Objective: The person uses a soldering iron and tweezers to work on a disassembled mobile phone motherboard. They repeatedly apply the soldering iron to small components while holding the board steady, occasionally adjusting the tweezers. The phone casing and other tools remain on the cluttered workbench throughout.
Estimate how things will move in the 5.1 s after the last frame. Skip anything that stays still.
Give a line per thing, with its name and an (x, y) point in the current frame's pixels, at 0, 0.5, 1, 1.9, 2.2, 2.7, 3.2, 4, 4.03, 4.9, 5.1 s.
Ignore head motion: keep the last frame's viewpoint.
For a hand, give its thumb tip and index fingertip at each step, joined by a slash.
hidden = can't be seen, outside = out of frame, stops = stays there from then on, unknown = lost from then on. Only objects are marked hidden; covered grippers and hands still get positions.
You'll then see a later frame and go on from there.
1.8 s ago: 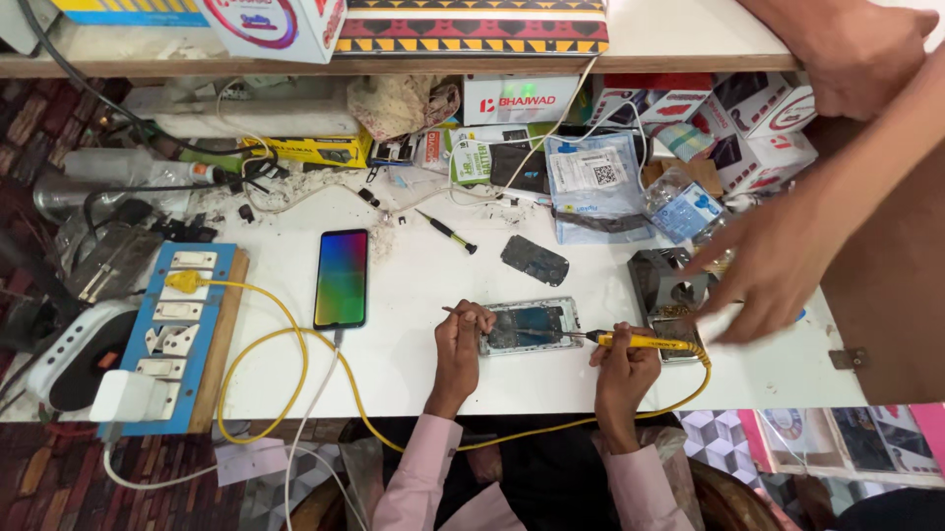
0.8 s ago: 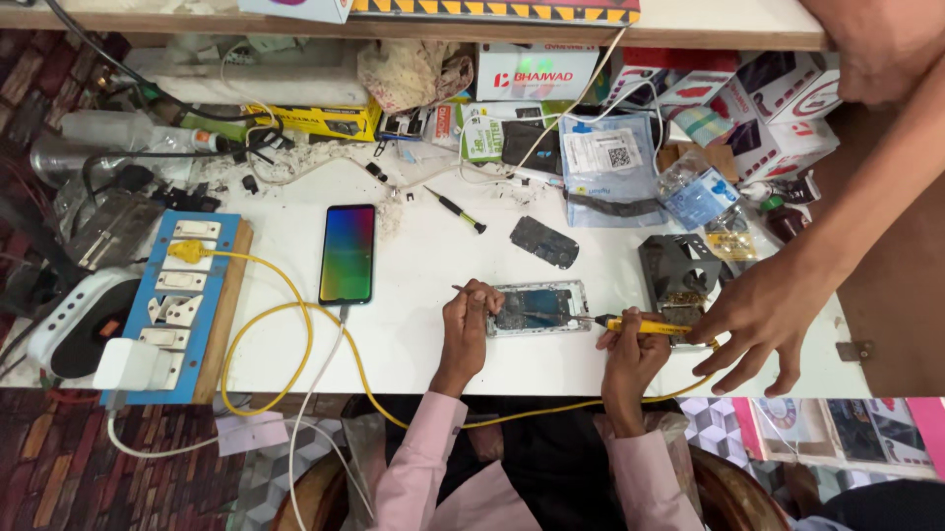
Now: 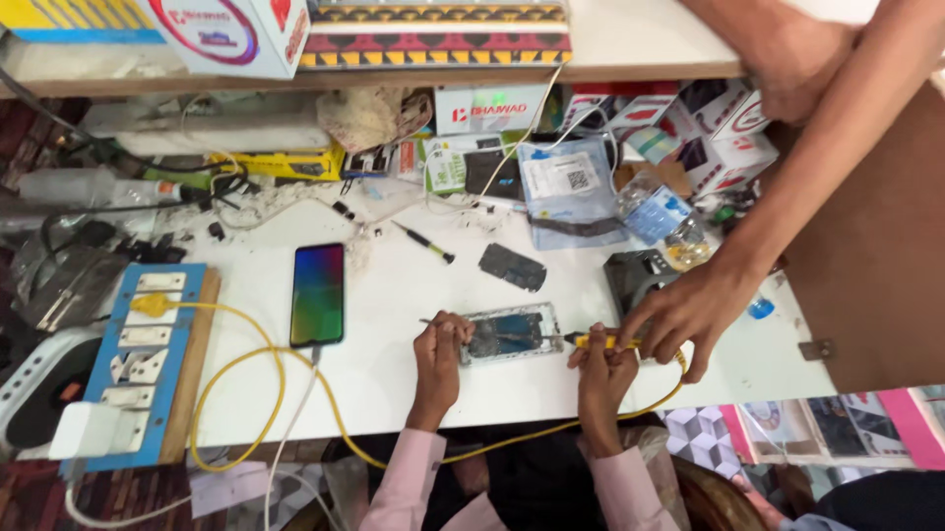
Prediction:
yellow soldering iron: (608, 342) (614, 345) (631, 348) (630, 337) (625, 340) (655, 352) (642, 344) (621, 339) stops
right hand: (597, 325)/(588, 340) (615, 325)/(606, 332) (632, 330)/(615, 333) (623, 318)/(606, 328) (617, 324)/(602, 331) (657, 335)/(639, 335) (647, 326)/(626, 334) (613, 323)/(598, 333) stops

